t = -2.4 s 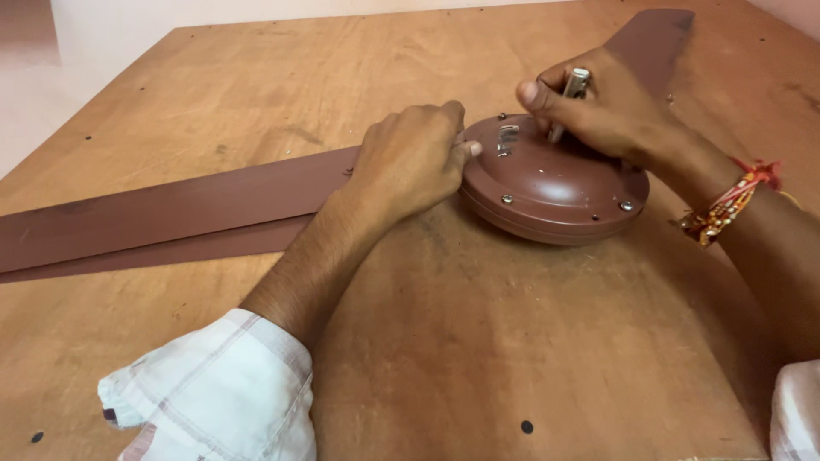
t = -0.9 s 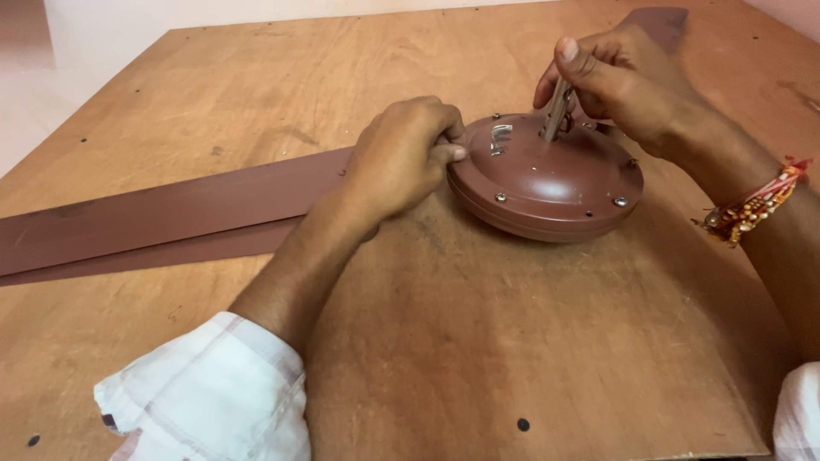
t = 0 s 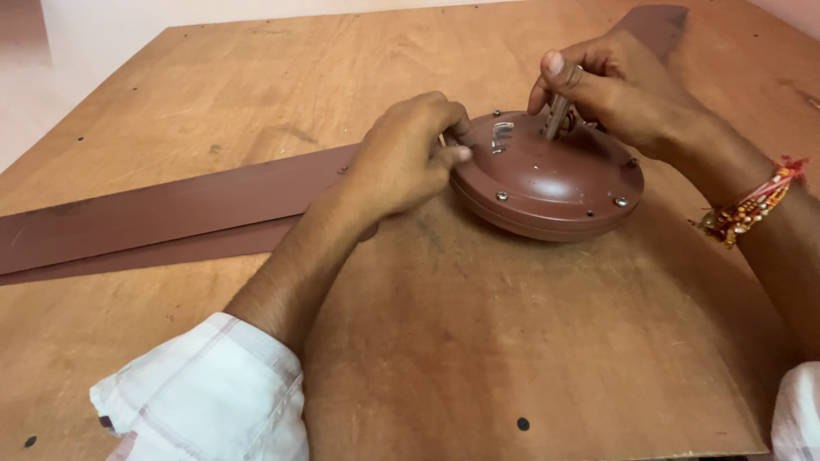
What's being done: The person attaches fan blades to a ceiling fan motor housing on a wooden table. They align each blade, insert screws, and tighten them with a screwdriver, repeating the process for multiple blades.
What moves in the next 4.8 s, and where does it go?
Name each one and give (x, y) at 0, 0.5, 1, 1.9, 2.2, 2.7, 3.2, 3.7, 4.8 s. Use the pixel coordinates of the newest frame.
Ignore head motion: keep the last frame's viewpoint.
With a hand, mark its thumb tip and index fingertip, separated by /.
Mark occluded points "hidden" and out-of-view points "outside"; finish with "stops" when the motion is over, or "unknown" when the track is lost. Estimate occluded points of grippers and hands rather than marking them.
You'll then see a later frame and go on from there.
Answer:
small metal screw: hidden hidden hidden (456, 145) hidden hidden hidden hidden (422, 284)
left hand: (467, 156)/(461, 143) (479, 144)/(447, 134) (469, 148)/(454, 143) (483, 153)/(470, 141) (473, 151)/(447, 143) (469, 146)/(459, 139) (465, 151)/(468, 138) (472, 128)/(459, 124) (405, 210)/(380, 151)
right hand: (546, 64)/(543, 114) (541, 66)/(540, 113) (541, 67)/(539, 114) (541, 66)/(540, 113) (538, 70)/(541, 116) (535, 74)/(538, 117) stops

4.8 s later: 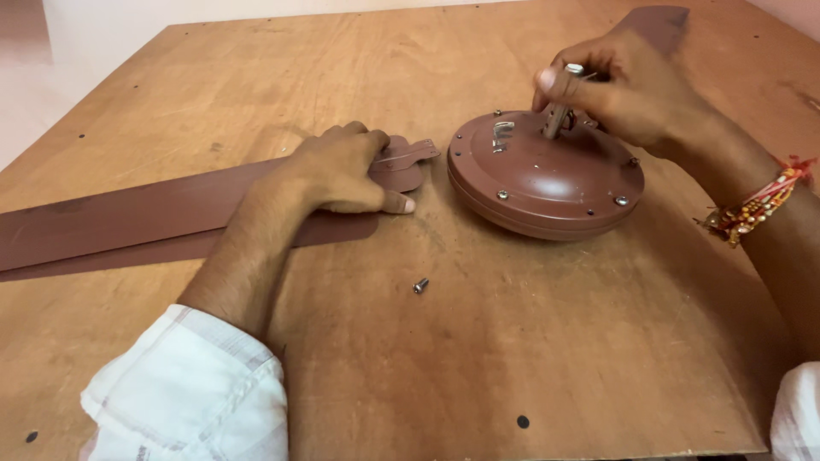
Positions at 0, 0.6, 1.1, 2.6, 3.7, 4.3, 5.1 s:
brown ceiling fan motor housing: (546, 177) (544, 174) (553, 180) (558, 188) (552, 191) (543, 223) (543, 223)
brown fan blade: (190, 202) (187, 205) (191, 208) (208, 212) (204, 214) (202, 224) (200, 225)
left hand: (403, 211)/(379, 152) (414, 212)/(397, 141) (412, 207)/(406, 135) (441, 216)/(439, 155) (442, 226)/(439, 144) (443, 260)/(441, 151) (414, 264)/(441, 155)
right hand: (533, 81)/(543, 113) (541, 117)/(515, 110) (543, 123)/(505, 120) (544, 127)/(511, 124) (541, 125)/(521, 122) (444, 290)/(448, 274) (459, 211)/(424, 202)

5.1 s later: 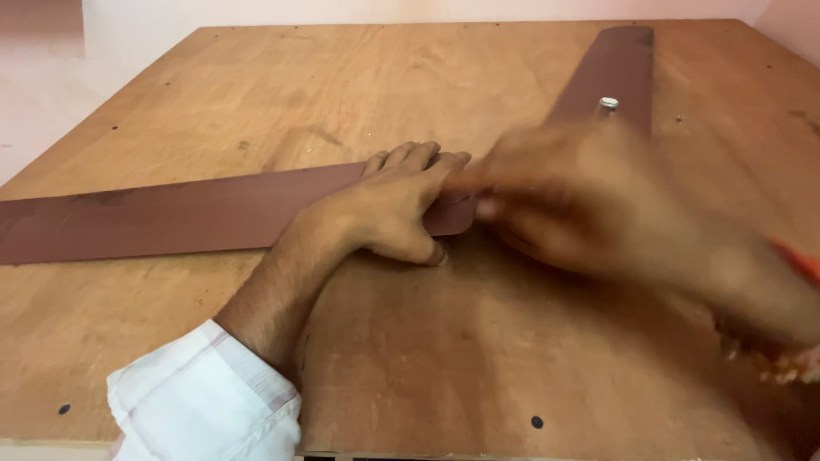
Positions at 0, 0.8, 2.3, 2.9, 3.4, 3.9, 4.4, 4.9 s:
brown fan blade: (228, 214) (225, 216) (229, 225) (231, 234) stops
left hand: (433, 262)/(464, 156) (415, 236)/(467, 158) (418, 243)/(465, 173) (429, 248)/(469, 163) (422, 246)/(467, 168) (424, 242)/(465, 175) stops
right hand: (486, 211)/(452, 201) (504, 179)/(482, 170) (510, 176)/(485, 172) (513, 174)/(491, 172) (514, 174)/(493, 175) (499, 182)/(499, 170) (510, 178)/(490, 174) (508, 193)/(494, 173)

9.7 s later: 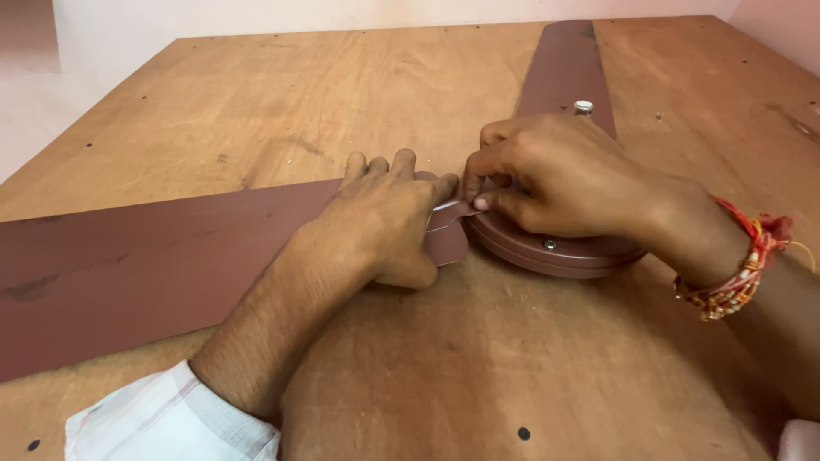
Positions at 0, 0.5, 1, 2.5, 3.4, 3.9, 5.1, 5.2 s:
small green screwdriver: hidden (514, 140) hidden (498, 142) (485, 156) hidden (484, 142) (482, 142)
left hand: (406, 270)/(448, 185) (409, 270)/(447, 185) (410, 269)/(447, 187) (408, 274)/(448, 185) (442, 223)/(445, 138) (493, 136)/(479, 127) (496, 143)/(468, 140) (492, 140)/(470, 134)
right hand: (485, 204)/(477, 197) (520, 165)/(479, 155) (484, 158)/(436, 151) (492, 145)/(473, 154) (490, 157)/(459, 163) (476, 162)/(465, 161) (480, 160)/(462, 138) (481, 160)/(465, 141)

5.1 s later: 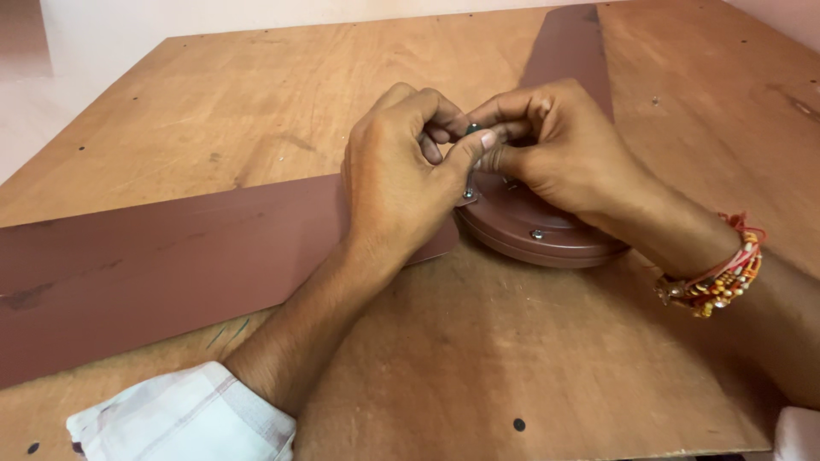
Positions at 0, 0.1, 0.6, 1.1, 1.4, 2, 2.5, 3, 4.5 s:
small green screwdriver: (473, 138) (471, 138) (468, 140) (471, 139) (471, 137) (469, 138) (462, 139) (463, 143) (458, 146)
left hand: (484, 139)/(456, 137) (481, 136)/(458, 131) (491, 140)/(451, 141) (471, 145)/(469, 129) (486, 140)/(457, 129) (468, 147)/(465, 130) (469, 140)/(442, 147) (459, 150)/(454, 141) (470, 139)/(437, 144)
right hand: (470, 157)/(451, 135) (470, 157)/(454, 138) (468, 158)/(462, 151) (467, 168)/(439, 136) (483, 162)/(448, 133) (472, 166)/(441, 133) (470, 163)/(448, 152) (462, 172)/(438, 140) (459, 173)/(444, 158)

